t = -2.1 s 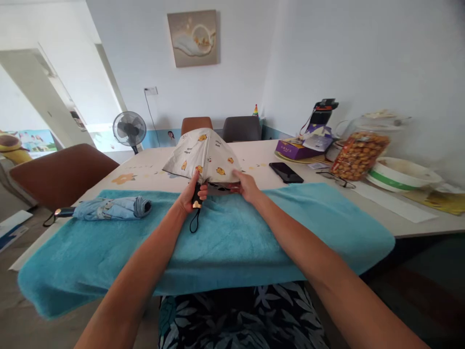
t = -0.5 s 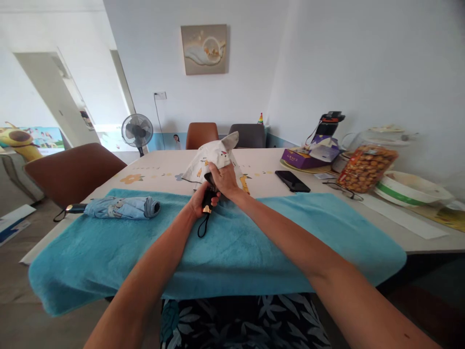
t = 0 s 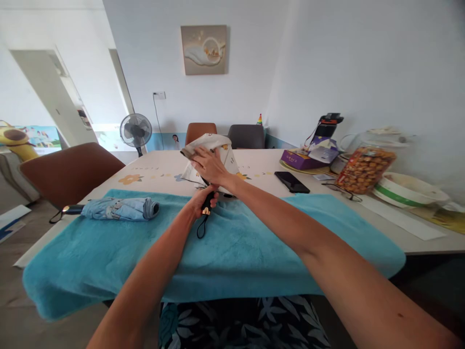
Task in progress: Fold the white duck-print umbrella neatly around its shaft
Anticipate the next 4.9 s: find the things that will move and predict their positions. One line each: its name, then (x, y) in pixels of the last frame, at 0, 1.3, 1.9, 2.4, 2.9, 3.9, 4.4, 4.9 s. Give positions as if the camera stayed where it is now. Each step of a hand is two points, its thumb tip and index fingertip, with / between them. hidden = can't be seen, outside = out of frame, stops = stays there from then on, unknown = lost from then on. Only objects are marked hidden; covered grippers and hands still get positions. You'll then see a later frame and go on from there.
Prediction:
white duck-print umbrella: (215, 163) (227, 172) (199, 158) (230, 170) (240, 167) (231, 169) (210, 164) (220, 165)
left hand: (217, 186)/(215, 190) (226, 189)/(222, 200) (192, 170)/(202, 184) (213, 178)/(226, 194) (219, 181)/(225, 192) (222, 188)/(220, 194) (208, 183)/(207, 186) (221, 188)/(217, 192)
right hand: (193, 161)/(190, 160) (215, 120)/(216, 125) (211, 175)/(209, 190) (218, 175)/(219, 186) (219, 176)/(217, 180) (218, 178)/(218, 187) (239, 169)/(238, 176) (237, 163)/(238, 166)

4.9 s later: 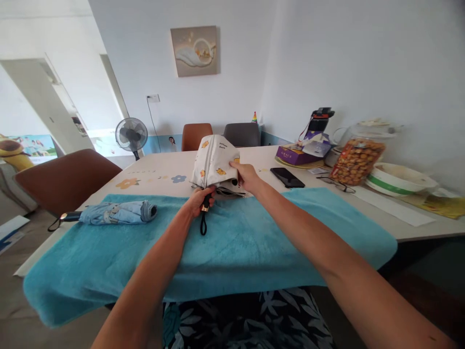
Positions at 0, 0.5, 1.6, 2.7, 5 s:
white duck-print umbrella: (214, 165) (207, 163) (206, 162) (235, 153) (217, 163)
left hand: (216, 187)/(213, 191) (215, 185)/(212, 190) (212, 183)/(210, 192) (211, 178)/(203, 173) unknown
right hand: (231, 162)/(232, 165) (184, 147)/(181, 146) (207, 179)/(210, 194) (224, 181)/(225, 181) (214, 190)/(221, 193)

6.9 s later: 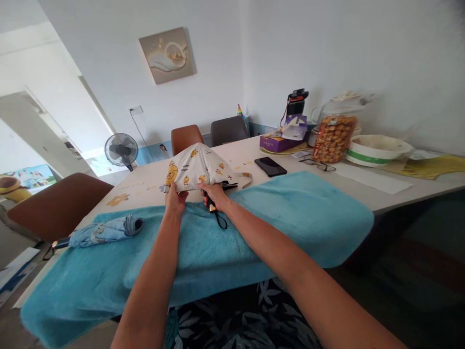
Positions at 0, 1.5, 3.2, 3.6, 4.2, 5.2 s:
white duck-print umbrella: (198, 170) (199, 164) (213, 179) (217, 177) (198, 182) (201, 165)
left hand: (175, 182)/(176, 180) (196, 157)/(195, 158) (223, 184)/(225, 172) (207, 168)/(211, 162) (169, 189)/(168, 185) (191, 173)/(190, 163)
right hand: (197, 184)/(202, 190) (194, 195)/(197, 198) unknown

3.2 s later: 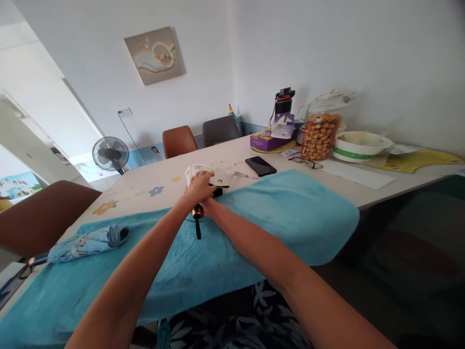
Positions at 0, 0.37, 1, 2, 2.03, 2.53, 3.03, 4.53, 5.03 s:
white duck-print umbrella: (201, 181) (205, 179) (187, 185) (188, 168) (188, 168) (177, 167) (169, 171) (180, 170) (172, 171)
left hand: (212, 186)/(214, 174) (194, 171)/(199, 164) (156, 194)/(154, 190) (178, 177)/(176, 166) (178, 175)/(176, 163) (145, 149)/(142, 149) (135, 150)/(133, 150) (176, 149)/(173, 150) (155, 145)/(160, 144)

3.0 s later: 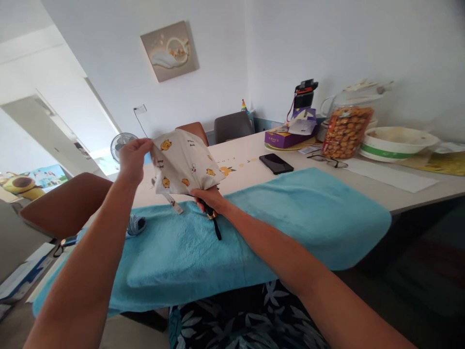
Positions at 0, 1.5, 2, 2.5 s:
white duck-print umbrella: (186, 165) (196, 164) (189, 165) (199, 171)
left hand: (155, 144)/(153, 144) (193, 143)/(189, 145) (174, 139)/(178, 138) (157, 146)/(159, 145)
right hand: (191, 192)/(199, 199) (191, 193)/(197, 198) (186, 196)/(184, 194) (190, 192)/(195, 193)

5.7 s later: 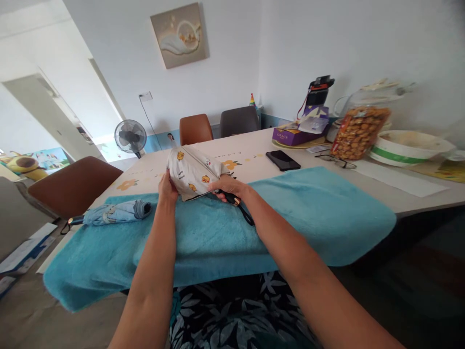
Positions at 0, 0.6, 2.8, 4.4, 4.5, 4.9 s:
white duck-print umbrella: (195, 174) (193, 173) (204, 158) (228, 174) (226, 173) (205, 173)
left hand: (170, 168)/(173, 170) (166, 168)/(167, 164) (194, 142)/(194, 139) (221, 163)/(225, 164) (215, 158)/(219, 159) (180, 172)/(180, 169)
right hand: (206, 190)/(213, 188) (209, 189)/(215, 187) (198, 189)/(206, 190) (204, 180)/(208, 185) (202, 180)/(207, 185) (201, 173)/(205, 185)

